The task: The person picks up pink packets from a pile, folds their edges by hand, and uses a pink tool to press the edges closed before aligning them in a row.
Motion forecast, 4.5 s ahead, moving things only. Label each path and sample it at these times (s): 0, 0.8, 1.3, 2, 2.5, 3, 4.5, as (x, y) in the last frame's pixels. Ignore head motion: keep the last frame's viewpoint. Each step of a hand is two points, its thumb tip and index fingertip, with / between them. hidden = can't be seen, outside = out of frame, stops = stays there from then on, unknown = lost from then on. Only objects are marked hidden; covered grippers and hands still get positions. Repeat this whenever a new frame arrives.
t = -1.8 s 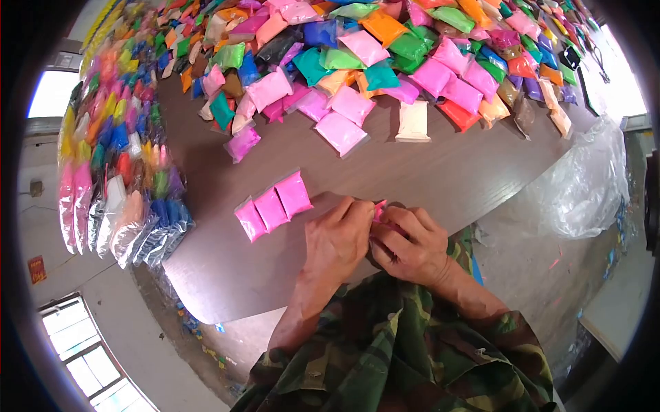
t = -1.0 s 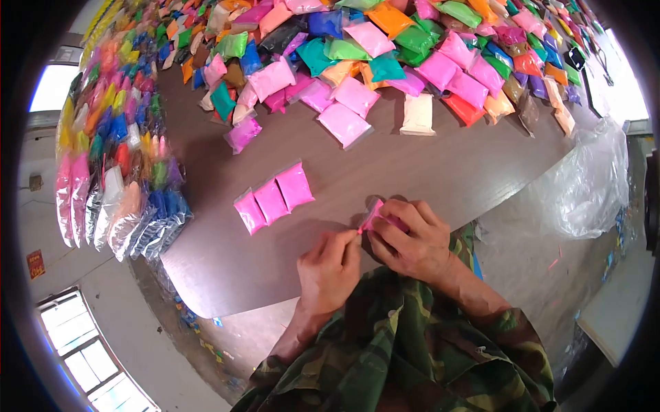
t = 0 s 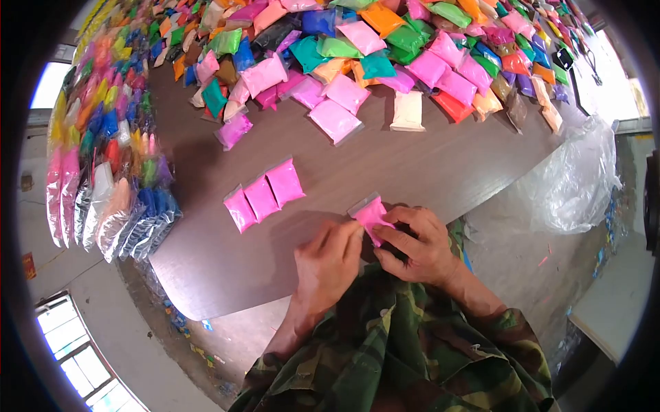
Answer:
pink clay packet: (372, 218) (372, 218) (373, 219) (370, 225) (365, 225) (361, 227) (356, 225)
pink plastic sculpting tool: (362, 225) (355, 218) (356, 225) hidden hidden hidden (325, 233)
left hand: (357, 231)/(355, 227) (353, 232)/(350, 229) (349, 236)/(346, 233) (355, 246)/(351, 244) (355, 249)/(351, 246) (342, 246)/(340, 245) (323, 244)/(320, 243)

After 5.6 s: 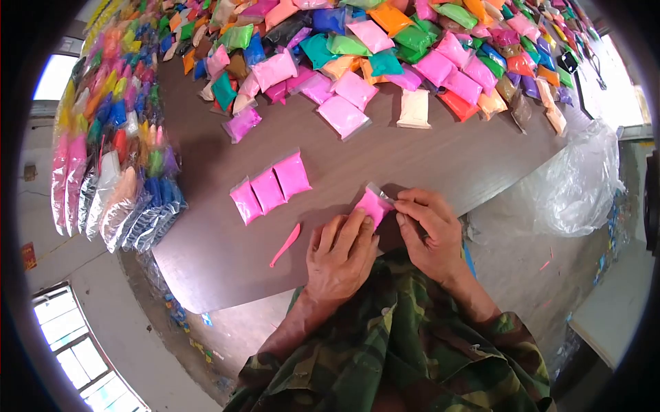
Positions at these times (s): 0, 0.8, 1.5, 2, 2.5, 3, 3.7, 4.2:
pink clay packet: (373, 206) (374, 211) (386, 215) (385, 217) (382, 219) stops
left hand: (370, 241)/(367, 221) (368, 225)/(357, 218) (378, 232)/(363, 219) (381, 237)/(372, 229) (378, 237)/(373, 233) (374, 232)/(369, 215) stops
right hand: (402, 215)/(399, 202) (400, 226)/(410, 198) (389, 223)/(388, 209) (389, 224)/(381, 211) (386, 228)/(379, 213) (384, 223)/(378, 209) (384, 223)/(380, 216) (382, 225)/(378, 209)

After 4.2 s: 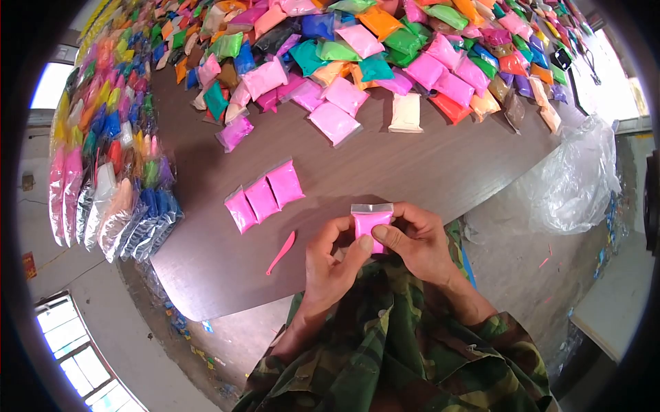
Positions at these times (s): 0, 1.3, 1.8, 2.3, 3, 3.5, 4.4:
pink clay packet: (371, 226) (366, 226) (358, 217) (364, 215) (368, 215) (362, 207) (220, 215)
left hand: (367, 234)/(362, 224) (364, 242)/(353, 230) (302, 259)/(286, 250) (280, 261)/(262, 253) (274, 262)/(263, 253) (281, 263)/(265, 255) (275, 261)/(261, 255)
right hand: (375, 231)/(371, 215) (371, 229)/(365, 215) (370, 232)/(369, 205) (369, 249)/(360, 219) (377, 255)/(368, 222) (374, 230)/(364, 209) (245, 234)/(223, 217)

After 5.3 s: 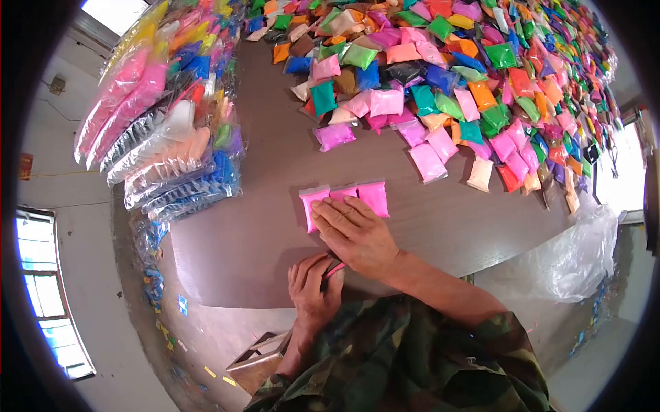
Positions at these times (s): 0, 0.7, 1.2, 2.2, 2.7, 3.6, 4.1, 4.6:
pink clay packet: (504, 145) (504, 145) (504, 145) (504, 145) (504, 145) (504, 145) (500, 145) (498, 187)
left hand: (340, 270)/(329, 259) (329, 239)/(320, 212) (333, 239)/(320, 212) (324, 232)/(318, 212) (323, 232)/(317, 210) (323, 235)/(308, 209) (319, 233)/(312, 211) (324, 235)/(309, 208)
right hand: (330, 238)/(318, 216) (389, 233)/(388, 216) (402, 225)/(403, 211) (400, 227)/(402, 213) (376, 229)/(378, 210) (488, 217)/(496, 205) (503, 164)/(513, 148) (519, 193)/(514, 188)

